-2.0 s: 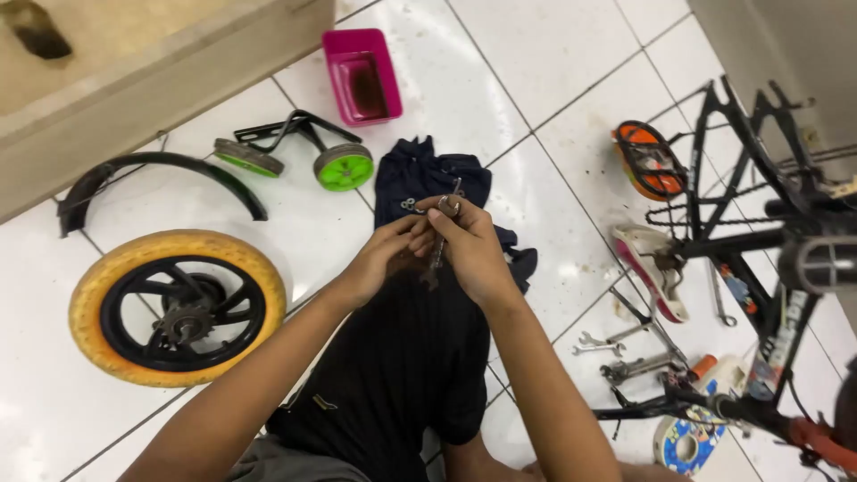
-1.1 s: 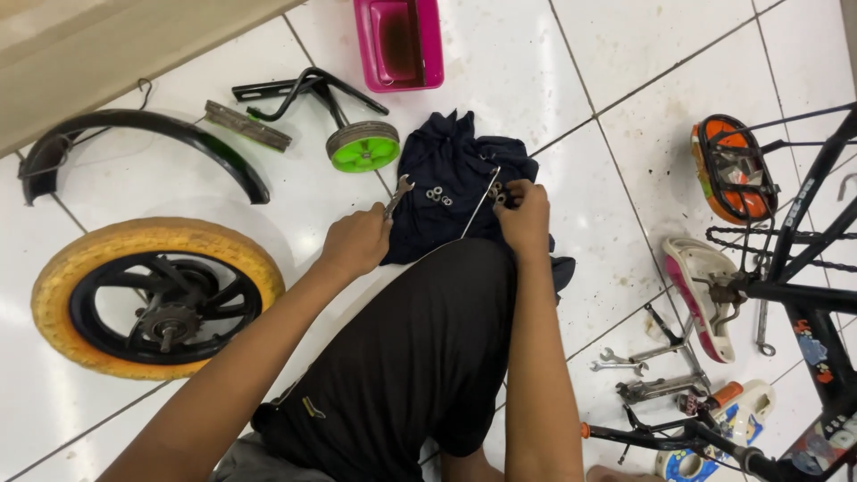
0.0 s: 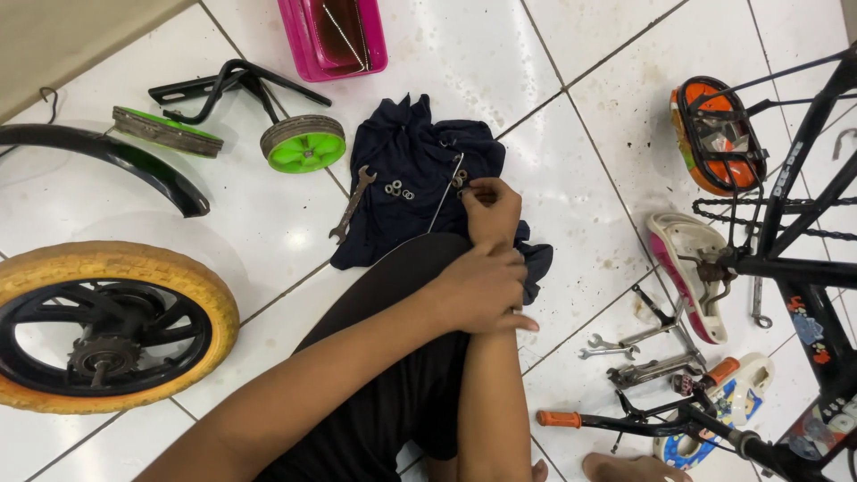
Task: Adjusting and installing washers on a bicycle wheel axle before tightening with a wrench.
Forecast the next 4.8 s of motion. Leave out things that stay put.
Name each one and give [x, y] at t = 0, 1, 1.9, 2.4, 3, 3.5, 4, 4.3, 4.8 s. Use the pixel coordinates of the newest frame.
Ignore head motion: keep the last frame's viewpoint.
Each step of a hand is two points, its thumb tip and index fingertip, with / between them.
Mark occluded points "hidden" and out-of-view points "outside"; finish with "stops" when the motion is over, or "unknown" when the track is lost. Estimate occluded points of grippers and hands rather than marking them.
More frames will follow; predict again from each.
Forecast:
small open-end wrench: [352, 204] [352, 204] [352, 204] [352, 204] [352, 204] [380, 191] [486, 188] [502, 194] [499, 192]
dark hex nut: hidden [478, 191] [490, 182] hidden hidden hidden [491, 174] stops
small hex nut: hidden [464, 180] [444, 159] [460, 160] hidden hidden hidden hidden hidden
left hand: [540, 326]/[511, 310] [464, 200]/[465, 182] [449, 162]/[449, 149] [467, 168]/[465, 150] [375, 183]/[371, 173] [370, 196]/[361, 178] [473, 181]/[476, 180] [484, 186]/[491, 192] [480, 184]/[489, 184]
right hand: [467, 196]/[469, 185] [487, 187]/[486, 184] [488, 186]/[489, 173] [472, 188]/[476, 167] [446, 184]/[446, 163] [448, 175]/[454, 167] [501, 175]/[502, 168] stops

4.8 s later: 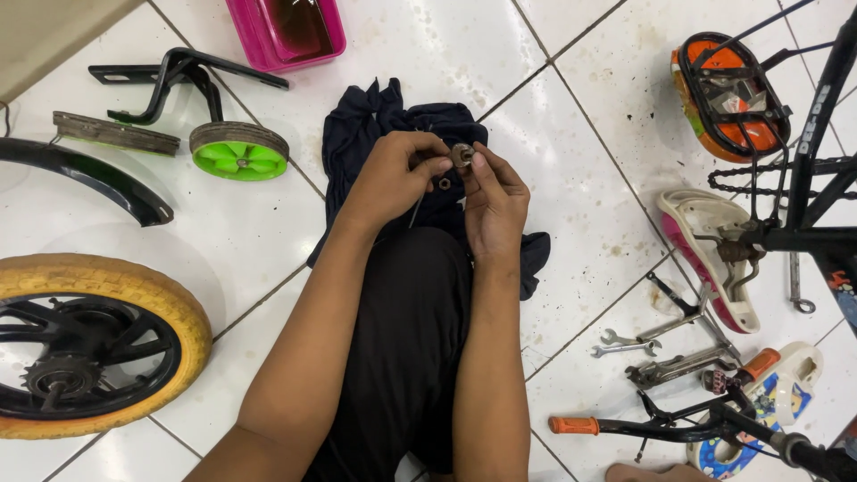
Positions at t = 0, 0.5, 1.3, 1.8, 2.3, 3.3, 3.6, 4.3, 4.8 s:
small open-end wrench: [450, 157] [450, 156] [449, 155] [447, 154] [445, 153] [396, 124] [395, 125] [402, 133] [415, 142]
dark hex nut: [442, 161] [442, 161] [442, 161] [442, 161] [442, 161] [442, 161] [442, 161] [447, 147] [452, 136]
left hand: [449, 161]/[459, 160] [449, 160]/[454, 153] [448, 161]/[454, 153] [446, 157]/[453, 150] [447, 157]/[452, 150] [393, 127]/[394, 123] [394, 128]/[396, 122] [398, 138]/[403, 129] [414, 146]/[420, 138]
right hand: [474, 155]/[475, 145] [475, 152]/[475, 145] [473, 155]/[475, 146] [472, 157]/[474, 146] [471, 156]/[475, 145] [452, 162]/[459, 138] [437, 167]/[442, 146] [430, 152]/[433, 140] [446, 141]/[457, 129]

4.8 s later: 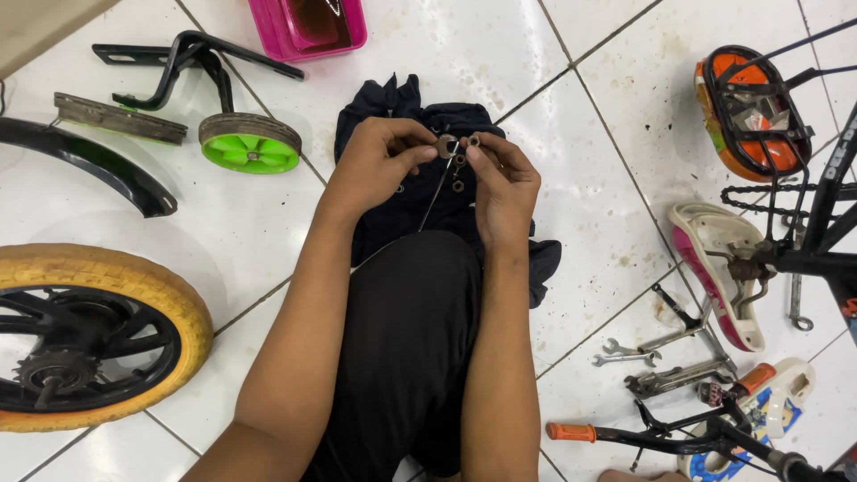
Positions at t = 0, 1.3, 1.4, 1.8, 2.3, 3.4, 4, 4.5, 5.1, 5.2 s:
small open-end wrench: [438, 146] [417, 131] [420, 128] [468, 152] [477, 164] [478, 166] [415, 143] [427, 152] [432, 142] [438, 137]
dark hex nut: [474, 141] [451, 114] hidden hidden hidden hidden hidden hidden hidden hidden
silver axle nut: hidden hidden hidden [506, 155] [490, 166] [489, 166] hidden hidden hidden hidden
left hand: [436, 150]/[442, 142] [411, 134]/[418, 128] [415, 132]/[422, 129] [468, 152]/[477, 150] [475, 167]/[484, 164] [475, 166]/[484, 161] [425, 161]/[418, 139] [438, 164]/[442, 140] [448, 153]/[445, 133] [462, 153]/[455, 133]
right hand: [468, 147]/[481, 134] [446, 112]/[456, 103] [475, 113]/[491, 100] [502, 160]/[527, 145] [499, 165]/[508, 155] [502, 165]/[513, 149] [469, 184]/[484, 163] [505, 177]/[496, 159] [494, 170]/[499, 165] [494, 169]/[498, 163]

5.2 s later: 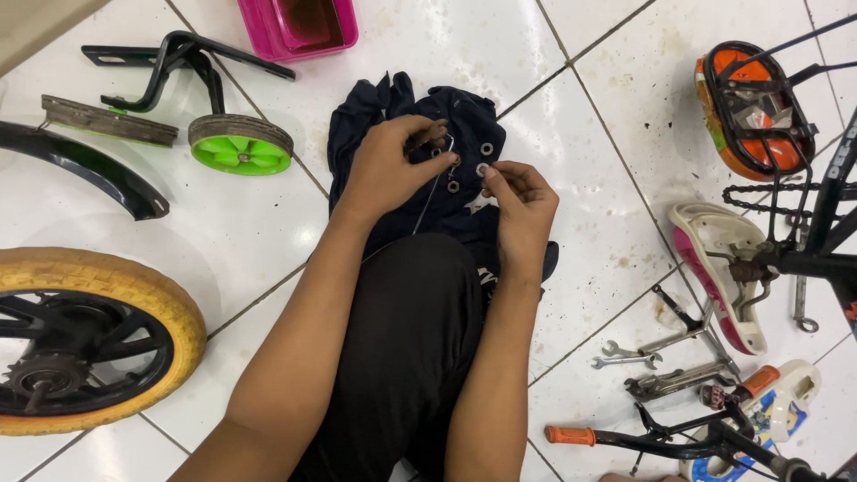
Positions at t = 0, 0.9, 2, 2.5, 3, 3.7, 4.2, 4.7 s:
small open-end wrench: [428, 139] [557, 238] outside outside outside outside outside outside
silver flat washer: [482, 169] [594, 273] outside outside outside outside outside hidden
left hand: [453, 155]/[446, 135] [589, 277]/[590, 263] outside outside outside outside outside outside
right hand: [487, 171]/[492, 165] [587, 272]/[593, 264] outside outside outside outside outside outside

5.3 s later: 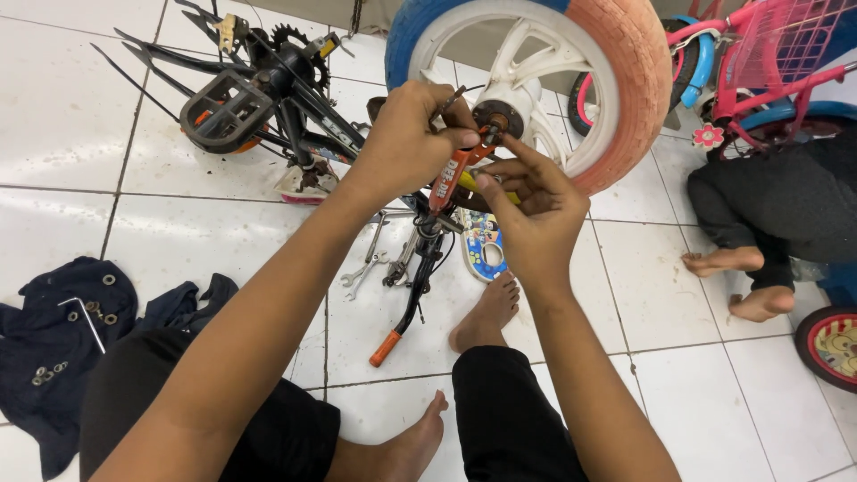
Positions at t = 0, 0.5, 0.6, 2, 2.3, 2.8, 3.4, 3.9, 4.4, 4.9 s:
right hand: [478, 178]/[505, 136] [493, 152]/[500, 146] [492, 154]/[498, 144] [487, 143]/[483, 131] [488, 143]/[484, 135] [488, 157]/[497, 147] [484, 157]/[502, 146] [479, 160]/[501, 156] [472, 153]/[478, 157] [476, 141]/[473, 137]

